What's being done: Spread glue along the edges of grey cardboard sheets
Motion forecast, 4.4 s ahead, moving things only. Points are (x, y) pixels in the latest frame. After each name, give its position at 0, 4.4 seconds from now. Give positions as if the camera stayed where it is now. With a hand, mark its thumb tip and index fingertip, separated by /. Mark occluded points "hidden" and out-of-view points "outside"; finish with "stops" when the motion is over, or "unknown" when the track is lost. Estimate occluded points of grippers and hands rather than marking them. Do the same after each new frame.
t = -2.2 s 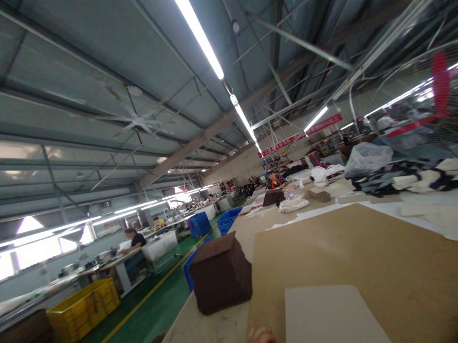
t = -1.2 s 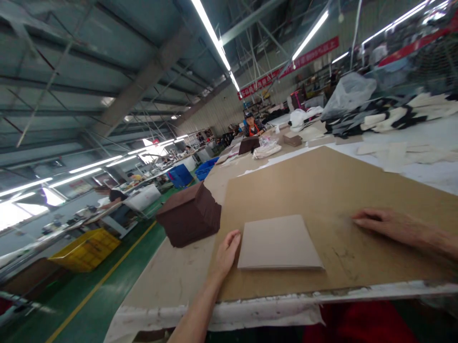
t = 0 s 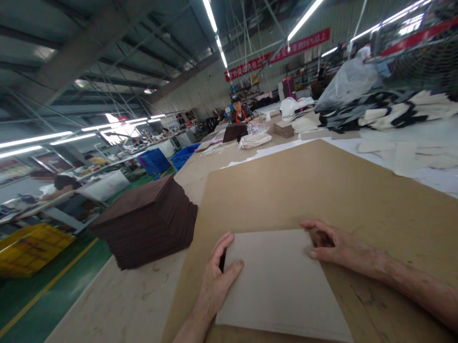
grey cardboard sheet: (278, 281) (287, 303)
left hand: (240, 261)/(233, 238) (276, 338)/outside
right hand: (309, 253)/(300, 229) (377, 285)/(361, 247)

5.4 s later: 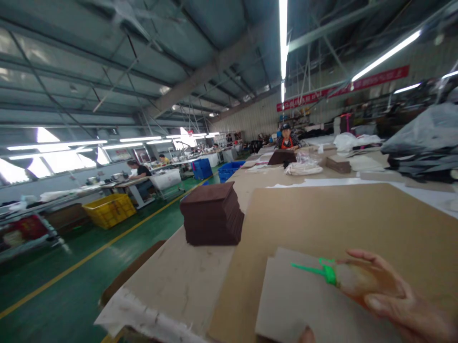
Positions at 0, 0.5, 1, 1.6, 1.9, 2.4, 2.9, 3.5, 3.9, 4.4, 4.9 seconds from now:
glue bottle with green nozzle: (364, 282) (387, 183) (350, 296) (314, 307) (310, 310) (308, 313) (309, 297) (310, 306) (305, 267) (304, 268) (309, 259)
grey cardboard sheet: (335, 314) (333, 312) (331, 325) (328, 323) (327, 325) (327, 325) (327, 325) (328, 327) (327, 324) stops
right hand: (367, 293)/(354, 257) (403, 175)/(383, 170) (343, 302)/(337, 269) (304, 315)/(304, 289) (301, 320)/(298, 297) (303, 326)/(295, 305) (300, 308)/(297, 289) (302, 314)/(298, 295) (295, 272)/(299, 258) (295, 275)/(298, 263) (298, 263)/(303, 254)

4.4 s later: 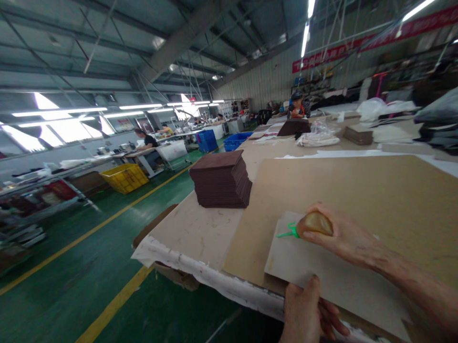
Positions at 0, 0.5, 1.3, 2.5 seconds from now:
glue bottle with green nozzle: (313, 226) (319, 218) (381, 224) outside
left hand: (316, 272)/(331, 295) (315, 269)/(328, 293) (319, 269)/(328, 304) (324, 272)/(325, 298)
right hand: (304, 231)/(307, 222) (308, 222)/(313, 215) (365, 226)/(373, 218) outside/(450, 261)

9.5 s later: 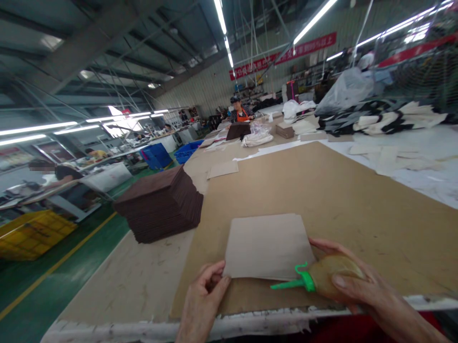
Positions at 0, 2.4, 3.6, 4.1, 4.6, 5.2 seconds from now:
glue bottle with green nozzle: (336, 278) (329, 249) (262, 253) (262, 241) (261, 224) (260, 264)
grey cardboard sheet: (267, 247) (276, 263) (275, 264) (276, 262) (277, 264) (276, 268)
left hand: (229, 273)/(226, 263) (248, 274)/(257, 271) (260, 274)/(265, 289) (259, 274)/(265, 292) (259, 273)/(266, 290) (258, 275)/(264, 285)
right hand: (332, 271)/(317, 242) (326, 245)/(312, 231) (255, 264)/(252, 245) (253, 250)/(254, 234) (252, 232)/(256, 221) (253, 274)/(249, 255)

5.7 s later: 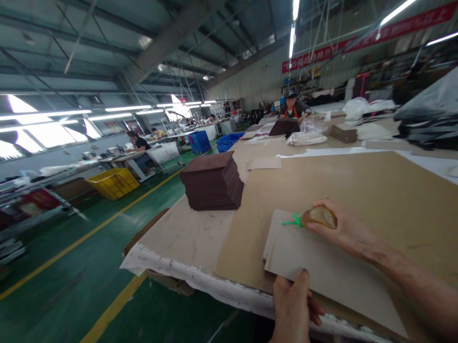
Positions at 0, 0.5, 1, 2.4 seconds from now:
glue bottle with green nozzle: (318, 218) (331, 212) (412, 230) (433, 234)
grey cardboard sheet: (326, 269) (321, 260) stops
right hand: (308, 222)/(311, 213) (320, 217)/(323, 207) (393, 234)/(396, 221) (411, 236)/(413, 222)

